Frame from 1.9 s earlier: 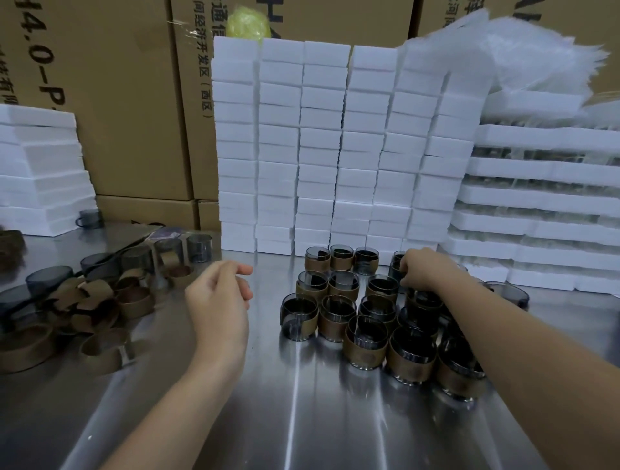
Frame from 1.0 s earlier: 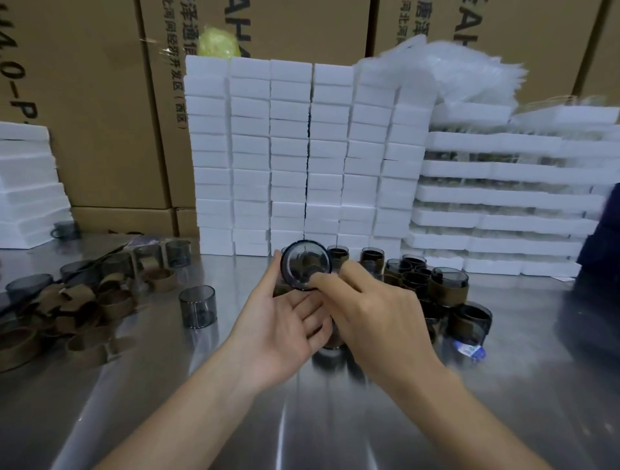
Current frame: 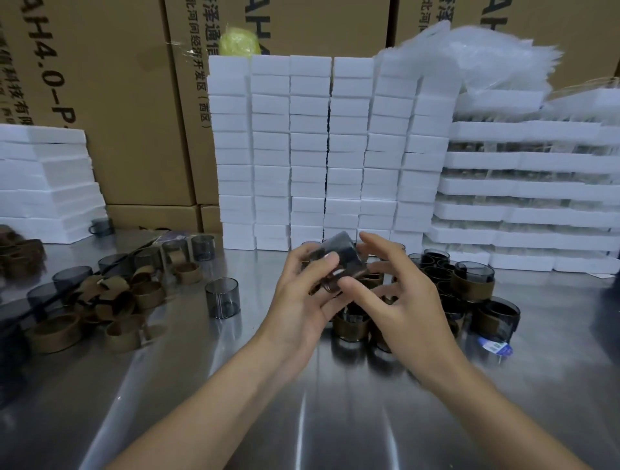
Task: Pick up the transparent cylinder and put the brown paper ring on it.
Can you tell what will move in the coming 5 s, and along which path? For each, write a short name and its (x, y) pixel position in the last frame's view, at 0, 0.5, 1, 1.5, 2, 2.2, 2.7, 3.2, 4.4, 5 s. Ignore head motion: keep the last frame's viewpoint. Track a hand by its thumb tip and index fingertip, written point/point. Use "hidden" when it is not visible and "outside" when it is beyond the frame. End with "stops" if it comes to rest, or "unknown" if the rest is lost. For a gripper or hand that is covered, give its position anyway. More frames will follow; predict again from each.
smoky transparent cylinder: (337, 260) (354, 276) (373, 284) (394, 272) (386, 259) (379, 261) (371, 273) (374, 287) (338, 263) (334, 272)
brown paper ring: (147, 294) (147, 294) (147, 294) (209, 277) (290, 255) (325, 279) (337, 281) (358, 300) (340, 256) (336, 270)
left hand: (341, 258)/(337, 244) (330, 265)/(371, 272) (263, 243)/(259, 276) (167, 299)/(168, 301) (304, 264)/(284, 242) (335, 292)/(320, 254) (350, 292)/(339, 269) (346, 257)/(351, 282) (313, 246)/(365, 266) (319, 248)/(373, 272)
right hand: (344, 280)/(360, 235) (368, 252)/(360, 232) (351, 274)/(356, 273) (387, 252)/(379, 259) (362, 265)/(380, 245) (361, 264)/(382, 243) (329, 312)/(365, 241) (337, 309)/(371, 258) (339, 291)/(360, 245) (346, 291)/(366, 257)

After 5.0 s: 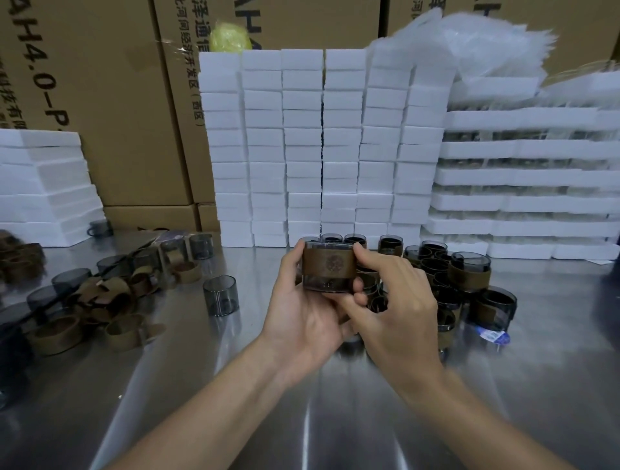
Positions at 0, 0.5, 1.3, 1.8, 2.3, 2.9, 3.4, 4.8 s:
smoky transparent cylinder: (328, 266) (325, 266) (386, 211) (397, 260) hidden hidden hidden (387, 260)
brown paper ring: (328, 264) (325, 266) (381, 213) (390, 264) hidden hidden hidden (387, 265)
smoky transparent cylinder: (221, 296) (221, 296) (227, 292) (230, 290) (268, 268) (330, 216) (356, 247) (336, 313)
left hand: (312, 243)/(367, 265) (311, 247)/(367, 264) (254, 267)/(242, 253) (248, 299)/(221, 268) (286, 285)/(266, 248) (328, 210)/(361, 230) (340, 233)/(387, 264) (224, 282)/(200, 259)
right hand: (340, 284)/(359, 251) (340, 287)/(358, 259) (379, 215)/(384, 226) (387, 250)/(397, 261) (364, 239)/(365, 231) (357, 271)/(374, 208) (338, 264)/(354, 209) (321, 326)/(323, 323)

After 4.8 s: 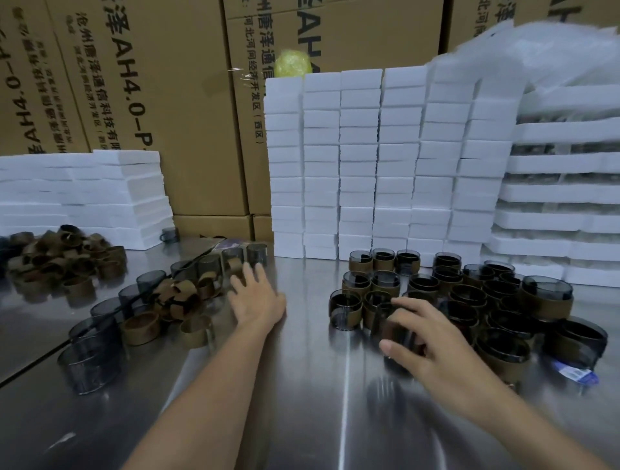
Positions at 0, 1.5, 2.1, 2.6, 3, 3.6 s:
smoky transparent cylinder: (397, 331) (441, 266) (441, 289) (425, 306) (415, 317) (411, 290)
brown paper ring: hidden (408, 285) (429, 303) (427, 327) (434, 336) (421, 292)
left hand: (278, 291)/(257, 267) (398, 259)/(398, 258) (412, 264)/(419, 270) (416, 267)/(428, 278) (419, 273)/(432, 286) (393, 267)/(439, 298)
right hand: (379, 343)/(382, 340) (406, 304)/(443, 239) (400, 314)/(440, 264) (390, 321)/(411, 261) (401, 324)/(401, 266) (388, 312)/(415, 259)

